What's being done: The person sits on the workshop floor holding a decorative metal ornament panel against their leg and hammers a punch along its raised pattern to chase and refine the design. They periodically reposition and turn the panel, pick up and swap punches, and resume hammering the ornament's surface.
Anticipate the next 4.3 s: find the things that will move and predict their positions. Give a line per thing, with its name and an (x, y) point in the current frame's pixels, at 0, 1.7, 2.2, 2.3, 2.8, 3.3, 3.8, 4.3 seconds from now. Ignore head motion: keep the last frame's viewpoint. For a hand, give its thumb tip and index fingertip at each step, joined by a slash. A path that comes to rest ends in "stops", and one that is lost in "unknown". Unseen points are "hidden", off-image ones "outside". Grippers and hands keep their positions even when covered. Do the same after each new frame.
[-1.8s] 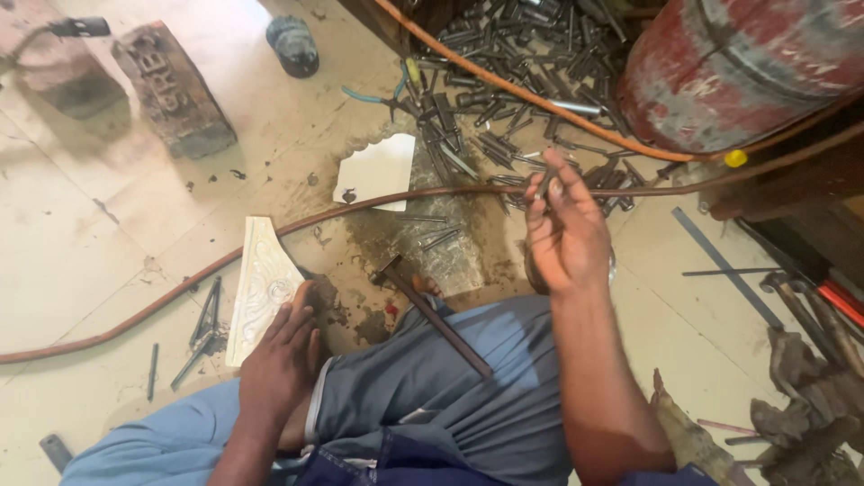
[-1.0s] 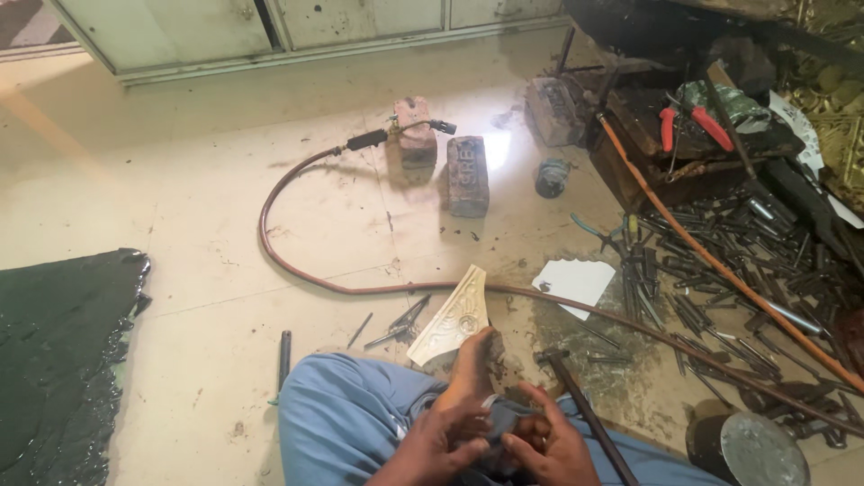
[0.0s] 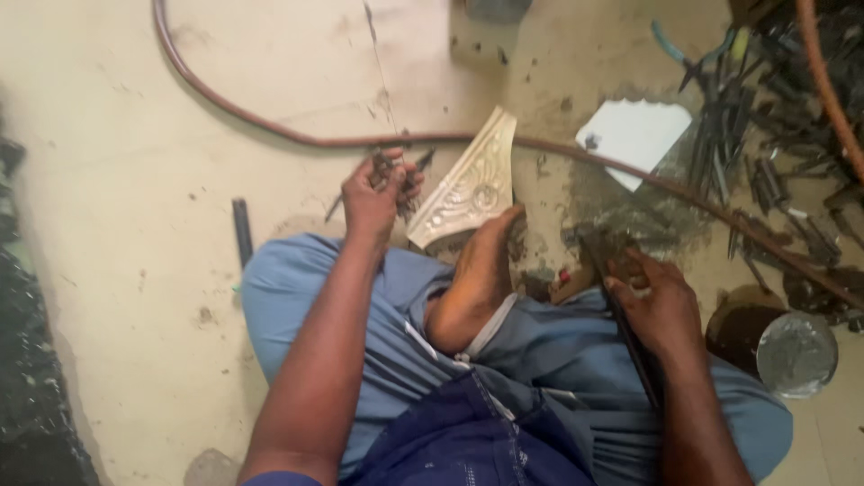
embossed metal ornament panel: (471, 186) (471, 186) (471, 186) (471, 186) (484, 205) (487, 171) (465, 175) (471, 179)
dark-handled hammer: (616, 305) (581, 235) (604, 244) (591, 246) (536, 250) (528, 198) (492, 157) (516, 158)
steel chasing punch: (383, 166) hidden hidden hidden hidden (463, 162) (434, 162) (411, 151)
right hand: (609, 287)/(624, 262) (587, 255)/(595, 230) (592, 245)/(598, 224) (571, 235)/(572, 232) (494, 200)/(519, 194) (490, 202)/(524, 180) (475, 176)/(495, 155) (501, 176)/(515, 158)

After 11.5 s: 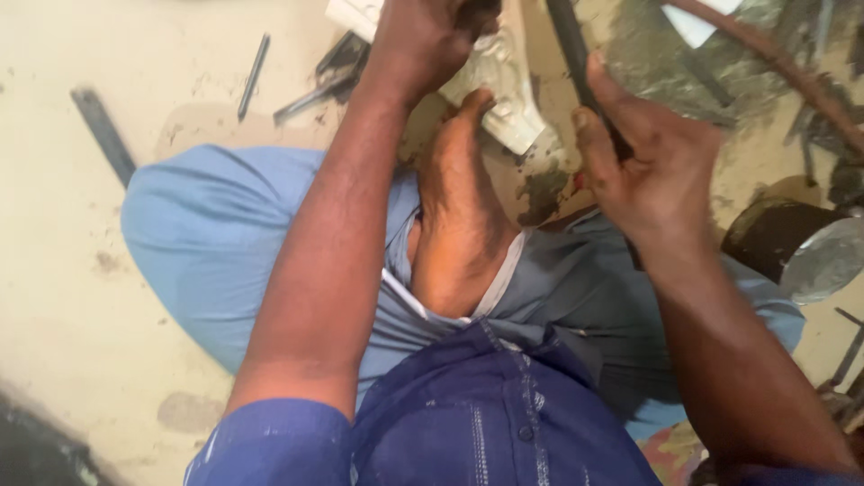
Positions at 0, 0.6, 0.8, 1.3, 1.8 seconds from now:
dark-handled hammer: (581, 74) (595, 60) (575, 57) (618, 59) (601, 54)
left hand: (491, 20)/(483, 4) (491, 16)/outside (490, 12)/outside outside (480, 7)/outside
right hand: (613, 107)/(628, 58) (594, 104)/(607, 52) (591, 106)/(601, 52) (624, 123)/(646, 62) (612, 105)/(621, 41)

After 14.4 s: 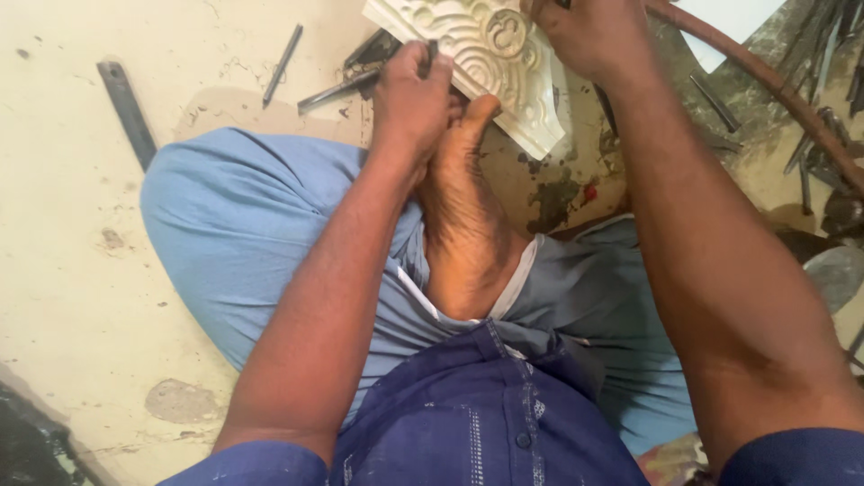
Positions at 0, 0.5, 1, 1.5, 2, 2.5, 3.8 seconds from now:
embossed metal ornament panel: (489, 57) (489, 37) (487, 34) (477, 40) (481, 41) (486, 68) (486, 68)
dark-handled hammer: (602, 97) (582, 64) (568, 57) (615, 77) (704, 143) (687, 164) (573, 98)
steel chasing punch: (431, 54) (442, 42) (445, 27) outside (460, 14) (501, 5) hidden
left hand: (446, 54)/(449, 65) (457, 45)/(455, 55) (460, 31)/(448, 28) (454, 1)/outside (452, 15)/(446, 15) (500, 8)/outside (477, 70)/(470, 63)
right hand: (536, 2)/outside (534, 1)/outside (524, 45)/(555, 13) (575, 98)/(597, 70) (666, 144)/(692, 129) (659, 178)/(659, 155) (595, 140)/(612, 101)

